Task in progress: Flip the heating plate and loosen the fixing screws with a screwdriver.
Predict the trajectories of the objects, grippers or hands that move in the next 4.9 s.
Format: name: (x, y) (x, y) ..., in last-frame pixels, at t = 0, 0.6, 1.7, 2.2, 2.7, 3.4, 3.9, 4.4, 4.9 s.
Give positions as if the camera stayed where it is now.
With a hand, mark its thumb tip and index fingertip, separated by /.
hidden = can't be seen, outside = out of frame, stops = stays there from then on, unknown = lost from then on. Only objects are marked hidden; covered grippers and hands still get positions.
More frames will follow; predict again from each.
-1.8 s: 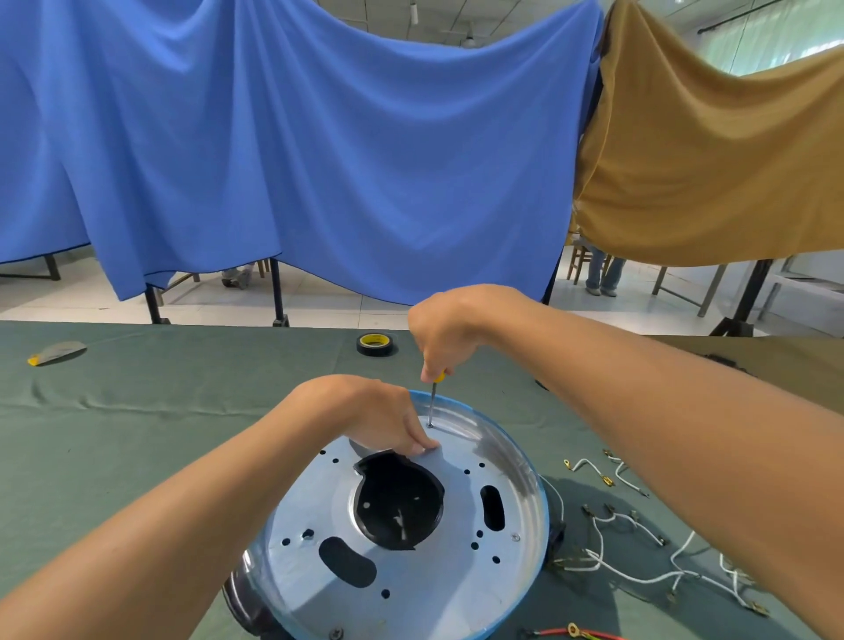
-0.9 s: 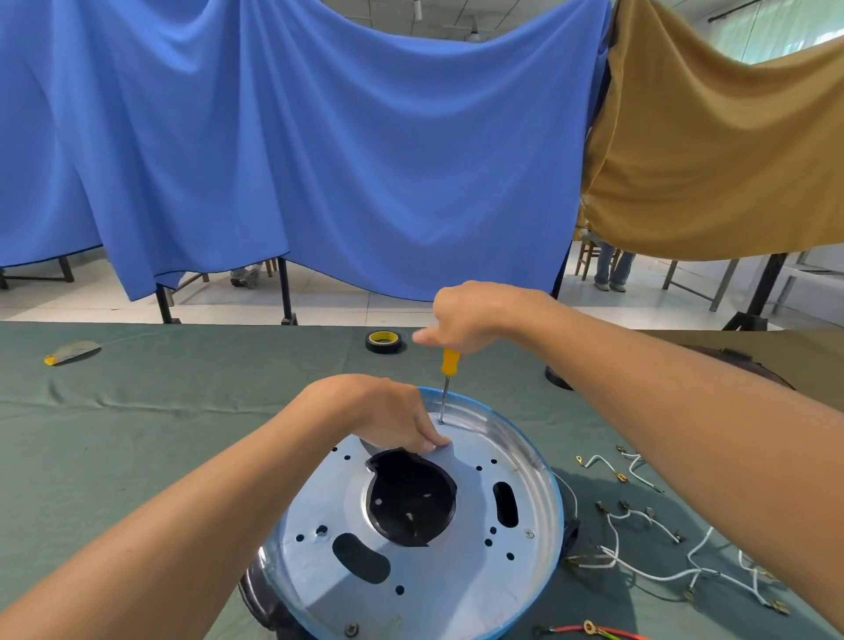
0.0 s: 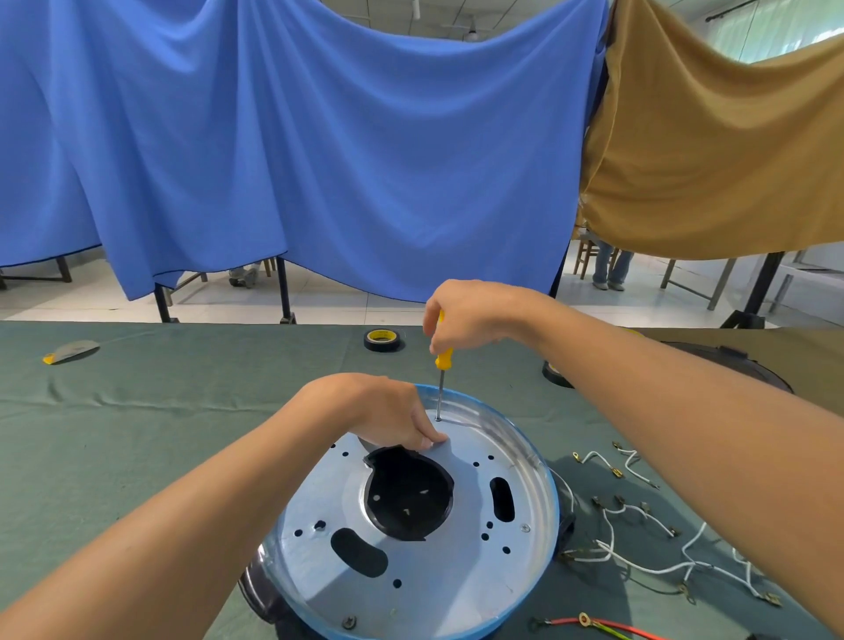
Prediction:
right hand: (429, 344)/(437, 339) (431, 344)/(438, 335) (416, 333)/(457, 341) (438, 345)/(451, 346) (416, 346)/(454, 353) (440, 355)/(456, 348) (436, 363)/(442, 359) (410, 340)/(464, 348) (434, 342)/(454, 346)

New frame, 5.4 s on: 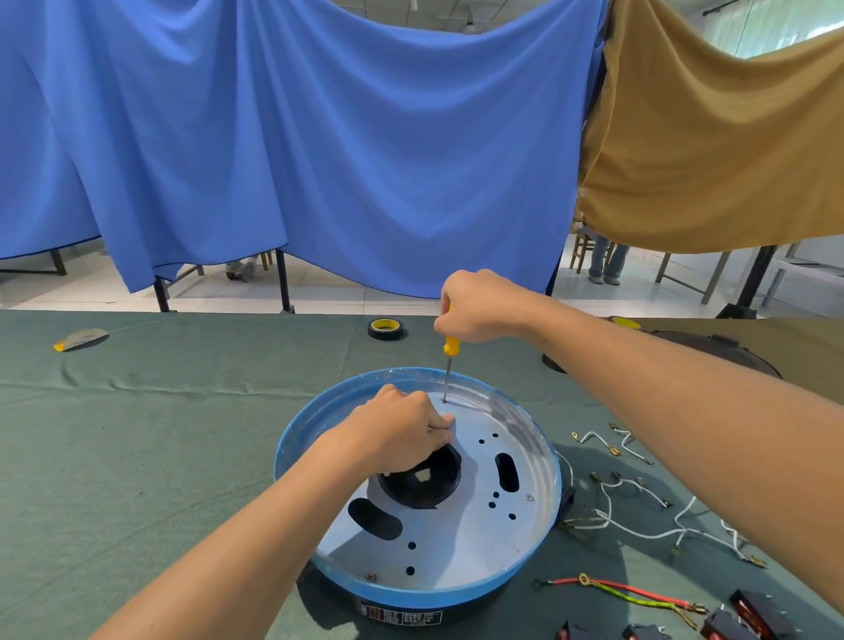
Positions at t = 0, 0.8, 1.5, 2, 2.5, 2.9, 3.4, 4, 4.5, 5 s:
left hand: (450, 422)/(453, 419) (447, 426)/(440, 431) (449, 424)/(438, 429) (451, 421)/(441, 426) (451, 420)/(441, 428) (449, 421)/(439, 431) (450, 419)/(438, 430) (453, 419)/(443, 422) (451, 420)/(441, 426) (453, 421)/(448, 423)
right hand: (446, 321)/(461, 325) (440, 337)/(475, 349) (428, 328)/(466, 340) (429, 330)/(469, 342) (442, 325)/(450, 321) (419, 321)/(457, 329) (436, 318)/(445, 320) (465, 320)/(470, 325) (442, 310)/(484, 329) (441, 318)/(459, 289)

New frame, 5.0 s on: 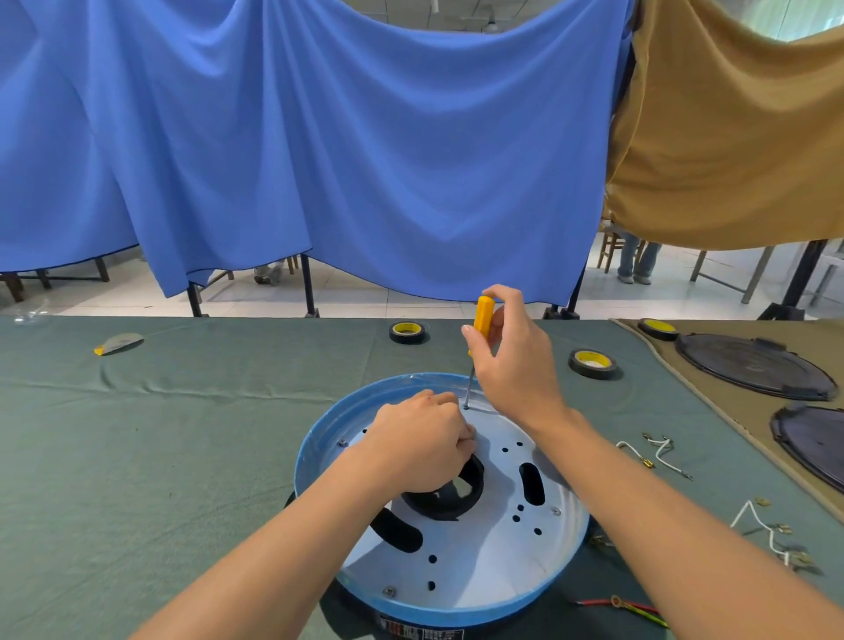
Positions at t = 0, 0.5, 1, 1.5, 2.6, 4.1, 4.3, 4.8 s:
yellow-handled screwdriver: (477, 343) (482, 348) (483, 349) (486, 350) (487, 364) (481, 363) (471, 362) (479, 355)
right hand: (462, 323)/(481, 292) (471, 324)/(482, 288) (479, 325)/(487, 288) (482, 319)/(488, 294) (479, 368)/(509, 362) (466, 363)/(492, 360) (474, 366)/(472, 346) (472, 350)/(495, 359)

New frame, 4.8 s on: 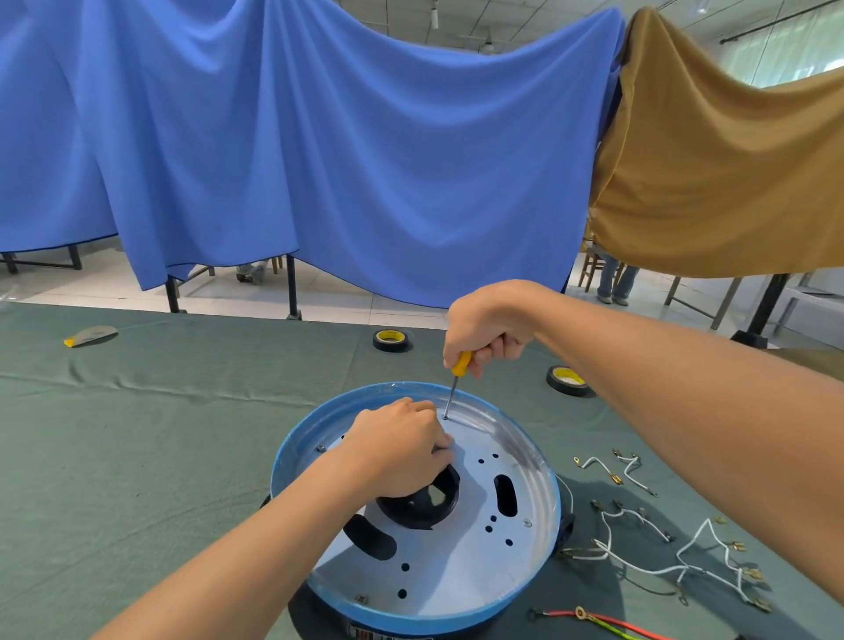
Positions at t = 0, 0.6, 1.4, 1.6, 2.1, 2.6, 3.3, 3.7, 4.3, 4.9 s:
left hand: (454, 439)/(443, 448) (452, 437)/(439, 452) (452, 437)/(441, 449) (454, 439)/(441, 450) (449, 447)/(435, 443) (452, 449)/(436, 434) (455, 448)/(422, 445) stops
right hand: (454, 361)/(476, 372) (443, 376)/(474, 355) (445, 371)/(472, 372) (469, 361)/(483, 369) (426, 376)/(434, 366) (453, 367)/(475, 363) (451, 367)/(463, 366) (451, 354)/(460, 355) (433, 339)/(471, 351) (443, 331)/(459, 333)

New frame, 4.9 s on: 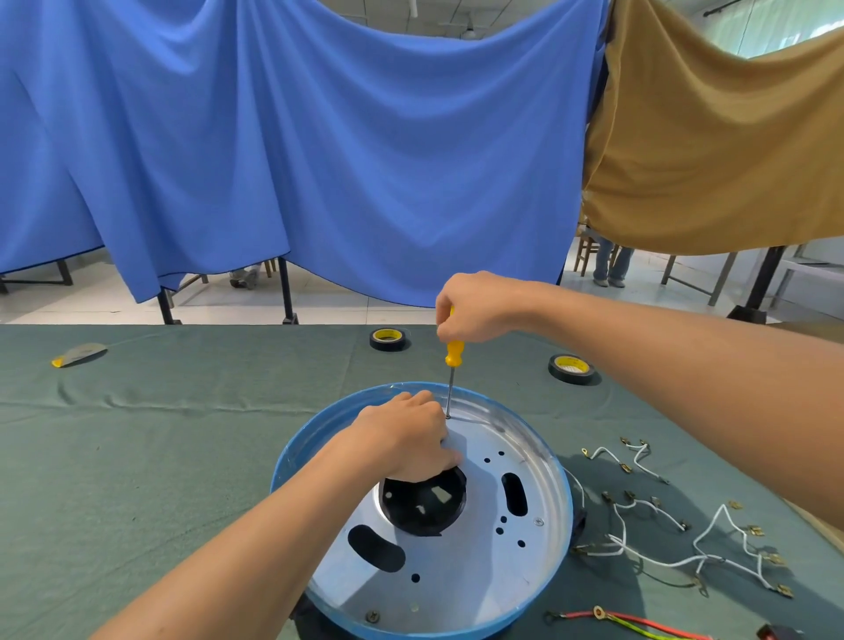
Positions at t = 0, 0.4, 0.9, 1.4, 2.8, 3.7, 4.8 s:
left hand: (462, 447)/(424, 441) (460, 447)/(419, 452) (460, 449)/(424, 458) (462, 450)/(432, 451) (462, 449)/(424, 454) (461, 449)/(425, 458) (463, 449)/(420, 460)
right hand: (440, 328)/(457, 329) (430, 337)/(463, 343) (434, 348)/(481, 358) (440, 345)/(485, 356) (407, 334)/(469, 342) (449, 358)/(449, 359) (442, 343)/(470, 349)

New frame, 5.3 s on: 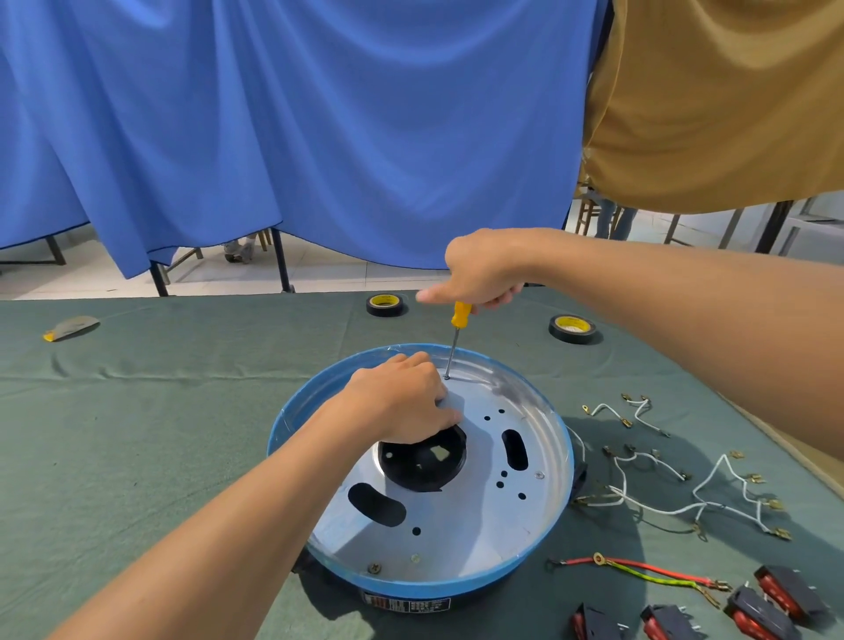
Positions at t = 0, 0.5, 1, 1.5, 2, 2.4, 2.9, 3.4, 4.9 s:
yellow-handled screwdriver: (460, 319) (452, 320) (454, 322) (459, 319) (453, 319) (465, 323) (443, 324) (451, 321) (460, 329)
right hand: (424, 300)/(473, 306) (425, 308)/(453, 304) (428, 300)/(468, 305) (415, 290)/(471, 303) (435, 295)/(457, 297) (446, 316)/(479, 317) (431, 328)/(454, 316) (448, 331)/(458, 330) (462, 312)/(482, 325)

